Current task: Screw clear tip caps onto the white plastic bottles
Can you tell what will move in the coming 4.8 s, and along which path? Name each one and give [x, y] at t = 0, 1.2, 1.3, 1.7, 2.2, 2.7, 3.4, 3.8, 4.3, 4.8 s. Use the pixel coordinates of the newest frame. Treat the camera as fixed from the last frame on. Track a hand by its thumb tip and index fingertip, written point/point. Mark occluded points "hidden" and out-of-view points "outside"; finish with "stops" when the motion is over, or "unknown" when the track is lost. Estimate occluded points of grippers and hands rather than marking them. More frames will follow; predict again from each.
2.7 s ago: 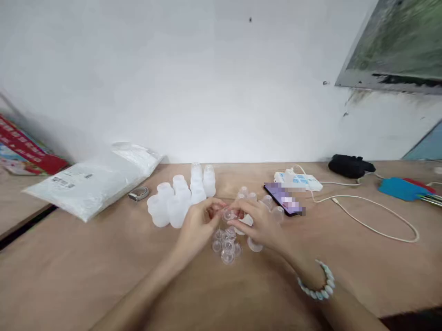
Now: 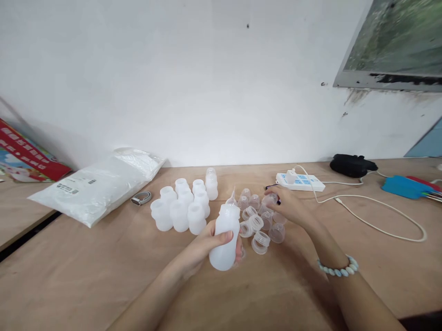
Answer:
white plastic bottle: [224, 241] [226, 253] [230, 252] [227, 248] [228, 273] [231, 193] [216, 191] [216, 193] stops
clear screw ring: [230, 211] [243, 221] [246, 223] [243, 218] [263, 230] [270, 199] [261, 201] [259, 202] [233, 216] [236, 218]
clear pointed tip: [232, 198] [249, 211] [250, 215] [247, 208] [268, 221] [273, 202] [265, 205] [263, 206] [240, 216] [243, 218]
left hand: [236, 233]/[241, 234] [249, 251]/[246, 248] [255, 254]/[247, 249] [252, 250]/[243, 241] [243, 265]/[256, 271] [241, 191]/[236, 186] [220, 196]/[214, 189] [235, 194]/[228, 190] [240, 222]/[235, 205] [237, 218]/[239, 221]
right hand: [268, 203]/[265, 197] [260, 231]/[236, 196] [257, 230]/[234, 198] [254, 212]/[241, 198] [277, 245]/[256, 221] [276, 202]/[264, 190] [261, 206]/[254, 196] [260, 207]/[254, 196] [242, 210]/[240, 210] [235, 228]/[236, 213]

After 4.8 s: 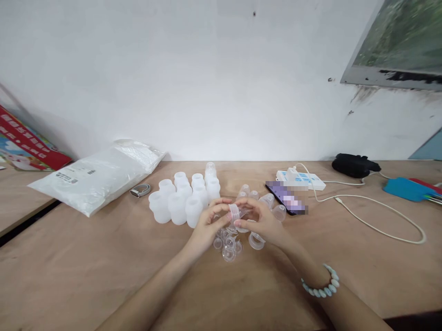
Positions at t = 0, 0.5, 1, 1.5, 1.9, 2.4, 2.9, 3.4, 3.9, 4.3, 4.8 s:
clear screw ring: [234, 213] [234, 218] [235, 220] [234, 218] [236, 219] [239, 215] [260, 189] [265, 195] hidden hidden hidden
clear pointed tip: [241, 213] [242, 217] [242, 221] [240, 218] [243, 218] [236, 217] [228, 219] [231, 223] [226, 226] hidden hidden
left hand: [234, 213]/[236, 216] [243, 221]/[241, 226] [242, 222]/[241, 228] [237, 220]/[242, 220] [239, 224]/[245, 225] [236, 217]/[238, 225] [226, 217]/[228, 223] [232, 217]/[233, 224] [221, 218]/[230, 222] [212, 224]/[221, 226] [214, 171]/[208, 164]
right hand: [232, 223]/[234, 208] [232, 232]/[233, 216] [232, 233]/[234, 220] [232, 230]/[230, 212] [235, 231]/[233, 213] [237, 227]/[237, 209] [262, 193]/[264, 182] [264, 200]/[259, 189] [257, 227]/[250, 216] [256, 240]/[246, 228] [248, 241]/[244, 221]

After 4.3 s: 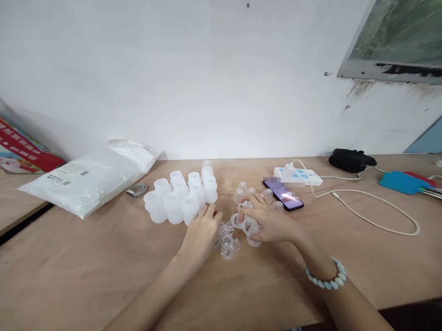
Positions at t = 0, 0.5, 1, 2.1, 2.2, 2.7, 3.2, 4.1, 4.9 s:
white plastic bottle: [207, 173] [207, 170] [241, 187] [203, 267] [190, 267] [209, 234] [220, 231] [218, 246] [223, 206]
clear dome cap: [207, 165] [207, 162] [242, 160] [293, 174] [314, 163] [267, 193] hidden hidden hidden
clear screw ring: hidden hidden [239, 169] [217, 250] [206, 249] [220, 207] [231, 218] [234, 224] [254, 189]
clear pointed tip: hidden hidden hidden [225, 243] [213, 241] [224, 196] [236, 212] [242, 218] [258, 190]
left hand: [209, 223]/[219, 224] [211, 169]/[204, 162] [248, 167]/[242, 167] [213, 284]/[210, 266] [204, 282]/[199, 252] [234, 229]/[228, 210] [228, 243]/[220, 223] [233, 256]/[229, 230] [237, 202]/[234, 189]
right hand: [254, 237]/[244, 225] [246, 239]/[241, 218] [258, 186]/[253, 188] [294, 165]/[296, 180] [311, 153]/[317, 165] [263, 196]/[261, 187] [218, 217]/[229, 221] [235, 238]/[225, 192] [255, 197]/[254, 181]

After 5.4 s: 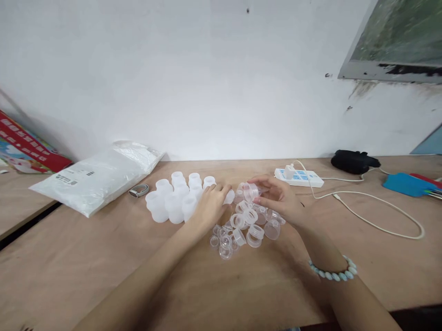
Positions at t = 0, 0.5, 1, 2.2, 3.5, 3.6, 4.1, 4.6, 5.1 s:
white plastic bottle: [227, 196] [219, 199] [229, 204] [210, 199] stops
clear screw ring: [251, 192] [249, 195] [249, 193] [236, 208] [228, 215] [229, 215] [236, 215] [256, 184] [244, 201]
clear pointed tip: [254, 193] [253, 196] [253, 195] [242, 207] [234, 215] [235, 216] [230, 221] [226, 227] [222, 230]
left hand: [226, 204]/[231, 194] [221, 204]/[219, 192] [230, 204]/[223, 205] [240, 220]/[237, 200] [229, 214]/[230, 219] [229, 218]/[231, 224] [236, 214]/[231, 226] [225, 219]/[224, 229] [220, 213]/[224, 218]
right hand: [252, 199]/[249, 184] [251, 202]/[246, 187] [250, 201]/[247, 187] [235, 214]/[240, 201] [222, 225]/[223, 208] [222, 226]/[225, 213] [228, 227]/[234, 216] [258, 181]/[252, 177] [242, 208]/[237, 196]

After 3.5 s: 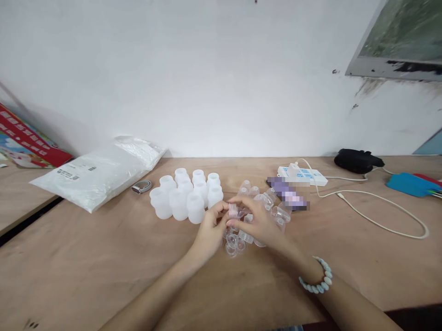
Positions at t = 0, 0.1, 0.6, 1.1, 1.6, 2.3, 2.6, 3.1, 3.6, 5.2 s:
smartphone with lit screen: [287, 194] [287, 194] [287, 194] [287, 194] [287, 194] [287, 194] [287, 194] [287, 194] [283, 193] [315, 204]
clear screw ring: [233, 211] [234, 212] [243, 212] [262, 181] [248, 198] hidden hidden hidden hidden hidden
clear pointed tip: [240, 212] [241, 213] [236, 217] [231, 224] [227, 227] hidden hidden hidden hidden hidden
left hand: [235, 211]/[235, 216] [234, 214]/[237, 220] [243, 211]/[238, 223] [230, 216]/[229, 226] [225, 210]/[229, 214] [216, 217]/[221, 221] [200, 240]/[208, 244] [201, 239]/[209, 242] [198, 237]/[206, 241] unknown
right hand: [228, 221]/[228, 205] [227, 223]/[230, 210] [235, 224]/[240, 213] [265, 178]/[258, 174] [247, 205]/[241, 193] [264, 186]/[260, 186] [246, 197]/[242, 201] [253, 181]/[254, 188] [279, 197]/[284, 186] [276, 192]/[272, 194]

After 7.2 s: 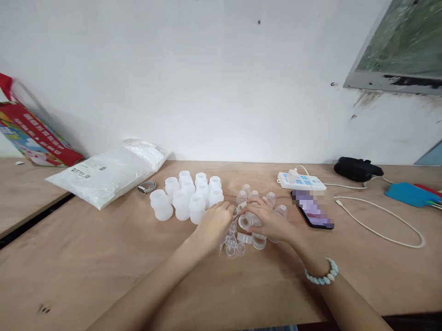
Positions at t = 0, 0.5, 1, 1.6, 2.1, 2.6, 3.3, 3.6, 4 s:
clear screw ring: [245, 221] [258, 205] [246, 204] [235, 212] [238, 214] [236, 215] stops
clear pointed tip: hidden [239, 211] [232, 216] [231, 214] [236, 216] [235, 218] stops
left hand: [228, 216]/[233, 217] [238, 208]/[241, 214] [240, 219]/[233, 216] [237, 218]/[234, 206] [238, 215]/[236, 215] [237, 217]/[235, 213] [234, 217]/[234, 220] stops
right hand: [249, 230]/[241, 218] [257, 210]/[252, 197] [246, 213]/[244, 196] [236, 218]/[231, 205] [244, 209]/[235, 207] [237, 215]/[240, 218] [234, 216]/[241, 223] stops

